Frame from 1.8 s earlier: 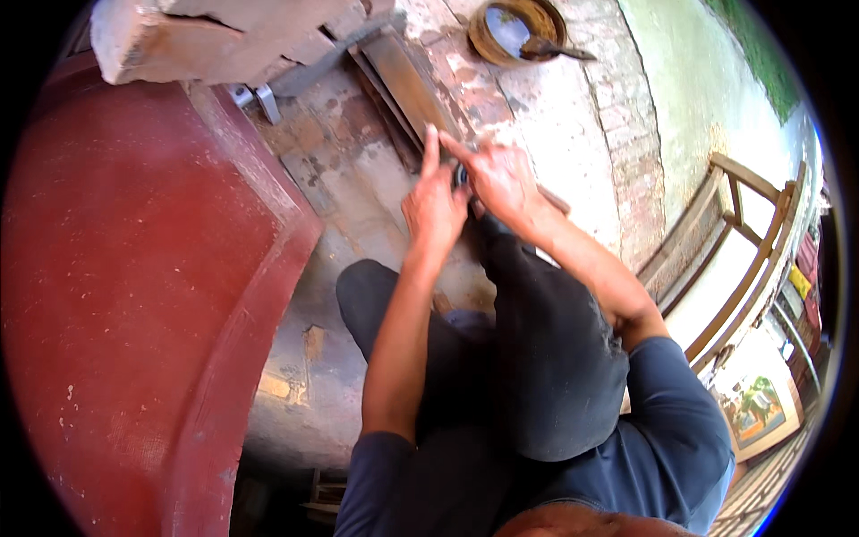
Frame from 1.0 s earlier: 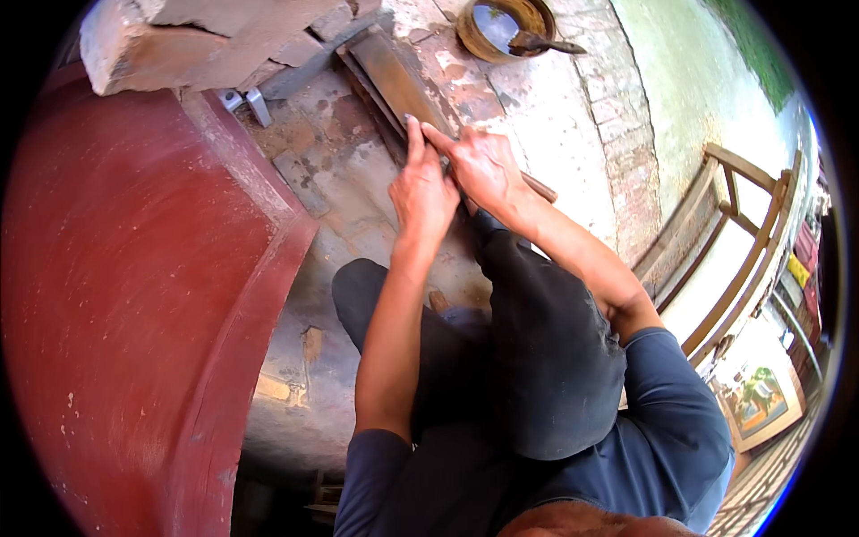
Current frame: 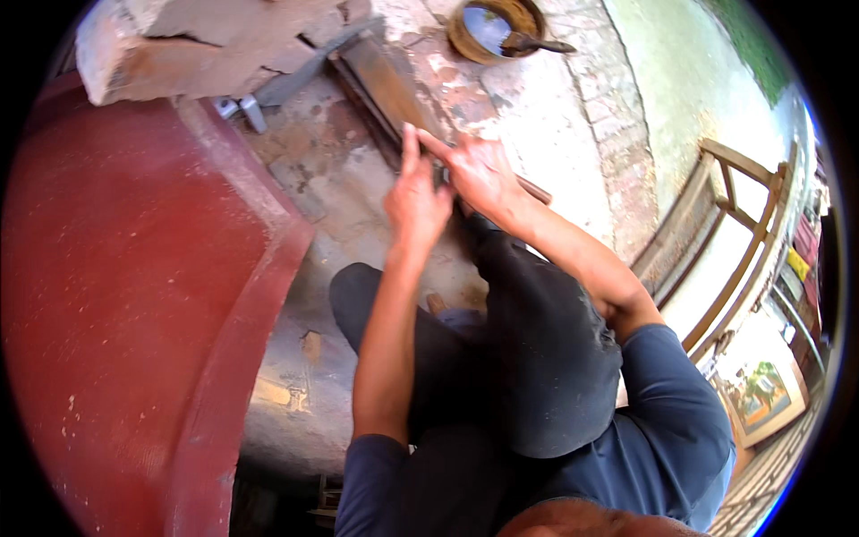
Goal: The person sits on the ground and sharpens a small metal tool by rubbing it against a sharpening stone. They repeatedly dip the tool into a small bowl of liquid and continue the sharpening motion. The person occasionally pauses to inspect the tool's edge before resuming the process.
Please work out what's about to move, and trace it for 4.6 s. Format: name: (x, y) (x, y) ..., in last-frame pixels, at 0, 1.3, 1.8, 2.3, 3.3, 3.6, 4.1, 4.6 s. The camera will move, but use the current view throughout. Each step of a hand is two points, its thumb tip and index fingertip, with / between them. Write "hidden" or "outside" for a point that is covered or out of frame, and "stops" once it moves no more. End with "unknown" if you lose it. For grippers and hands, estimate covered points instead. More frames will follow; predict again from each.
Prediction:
wooden-handled metal chisel: (481, 162) (485, 171) (477, 160) (485, 165) (497, 164) (502, 174) (487, 152) (501, 176)
left hand: (446, 184)/(434, 156) (453, 194)/(443, 169) (449, 187)/(433, 166) (453, 188)/(443, 163) (466, 184)/(452, 159) (469, 192)/(456, 166) (455, 175)/(443, 160) (463, 192)/(453, 172)
right hand: (451, 163)/(425, 129) (455, 167)/(432, 136) (451, 167)/(424, 131) (455, 164)/(428, 133) (468, 165)/(443, 126) (473, 170)/(450, 132) (461, 165)/(439, 124) (471, 173)/(447, 132)

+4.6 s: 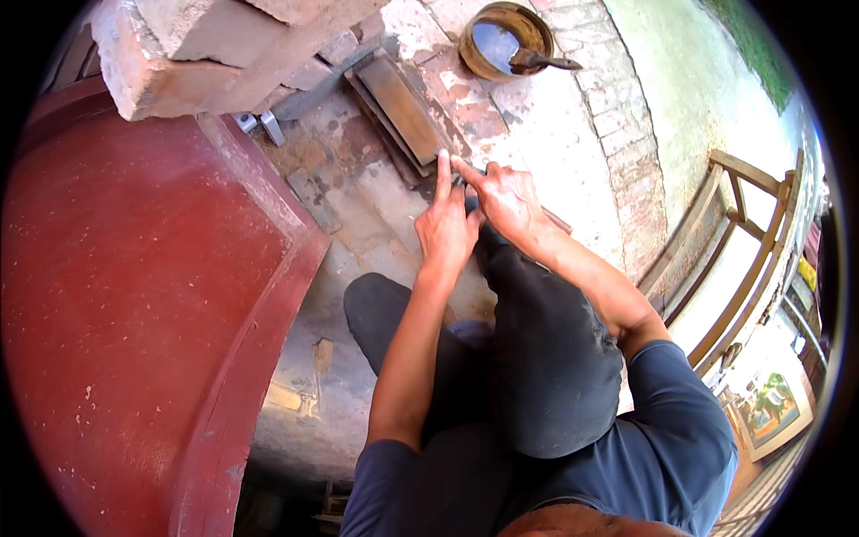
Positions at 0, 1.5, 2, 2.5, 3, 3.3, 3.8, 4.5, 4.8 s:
wooden-handled metal chisel: (507, 191) (482, 212) (481, 215) (481, 217) (481, 216) (484, 215) (487, 204) (497, 183) (500, 187)
dark-handled paintbrush: (541, 60) (541, 60) (543, 59) (449, 94) (482, 64) (541, 56) stops
left hand: (472, 206)/(461, 187) (461, 216)/(454, 165) (465, 216)/(451, 159) (464, 215)/(450, 160) (463, 215)/(449, 160) (464, 215)/(450, 161) (464, 210)/(448, 164) (466, 192)/(433, 140) (477, 197)/(437, 147)
right hand: (479, 189)/(455, 149) (475, 170)/(473, 160) (546, 50)/(547, 54) (489, 80)/(479, 87) (531, 70)/(516, 71) (563, 60)/(559, 66) (471, 209)/(468, 187) (487, 184)/(465, 150) (491, 190)/(470, 156)

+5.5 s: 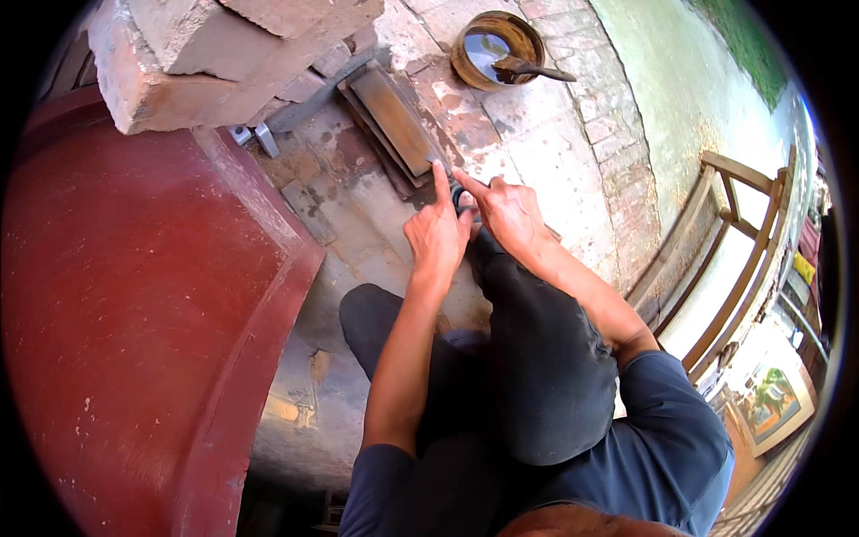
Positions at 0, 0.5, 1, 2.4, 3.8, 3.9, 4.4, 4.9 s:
wooden-handled metal chisel: (497, 201) (481, 179) (493, 200) (487, 189) stops
right hand: (474, 203)/(454, 164) (470, 195)/(447, 155) (479, 207)/(458, 168) (468, 191)/(445, 154) (459, 193)/(439, 156) (464, 199)/(444, 162) stops

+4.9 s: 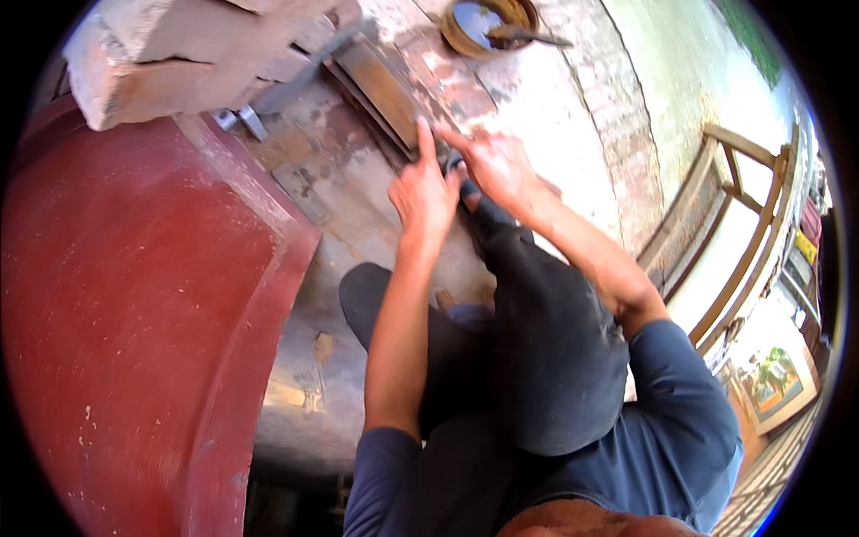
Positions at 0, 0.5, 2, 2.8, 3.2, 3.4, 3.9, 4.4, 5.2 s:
wooden-handled metal chisel: (490, 156) (491, 160) (488, 160) (496, 169) (469, 125) (471, 151) (471, 148) (483, 151) (477, 142)
left hand: (462, 177)/(418, 124) (463, 176)/(418, 123) (461, 179)/(415, 127) (467, 180)/(420, 127) (453, 176)/(426, 137) (462, 196)/(448, 163) (454, 185)/(431, 135) (458, 183)/(425, 130) (467, 178)/(427, 123)
right hand: (468, 165)/(445, 129) (469, 166)/(445, 130) (468, 170)/(443, 133) (474, 169)/(449, 135) (464, 135)/(455, 112) (464, 150)/(457, 146) (458, 144)/(449, 149) (462, 149)/(443, 128) (464, 160)/(437, 126)

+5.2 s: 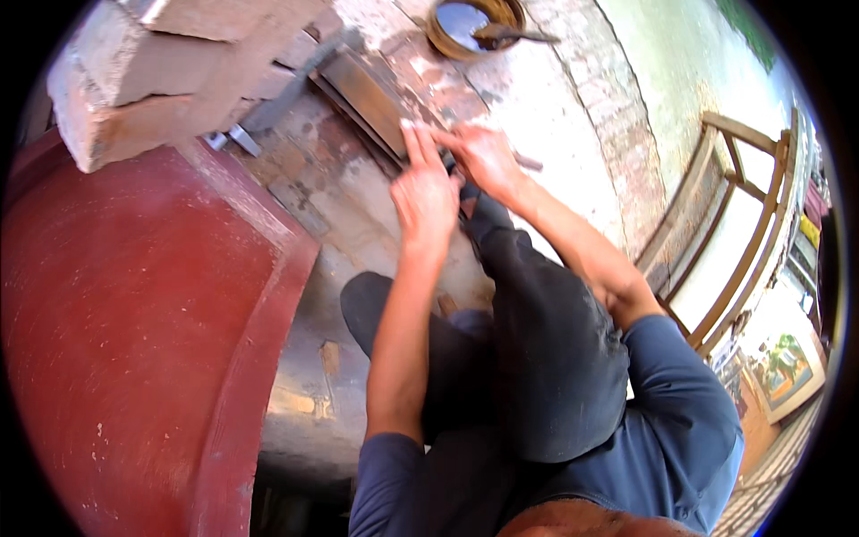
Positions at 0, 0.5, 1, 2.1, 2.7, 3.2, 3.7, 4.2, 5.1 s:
wooden-handled metal chisel: (471, 145) (478, 153) (476, 152) (467, 143) (465, 142) (476, 179) (485, 165) stops
left hand: (463, 182)/(419, 129) (463, 187)/(420, 131) (466, 184)/(423, 131) (462, 181)/(417, 129) (462, 189)/(436, 143) (446, 187)/(428, 140) (452, 178)/(419, 135) (452, 177)/(412, 131) (451, 179)/(407, 131)
right hand: (459, 163)/(429, 131) (461, 164)/(433, 135) (462, 160)/(434, 135) (461, 160)/(429, 132) (459, 146)/(449, 138) (449, 154)/(439, 163) (467, 166)/(442, 135) (467, 169)/(437, 136) (460, 169)/(428, 129)

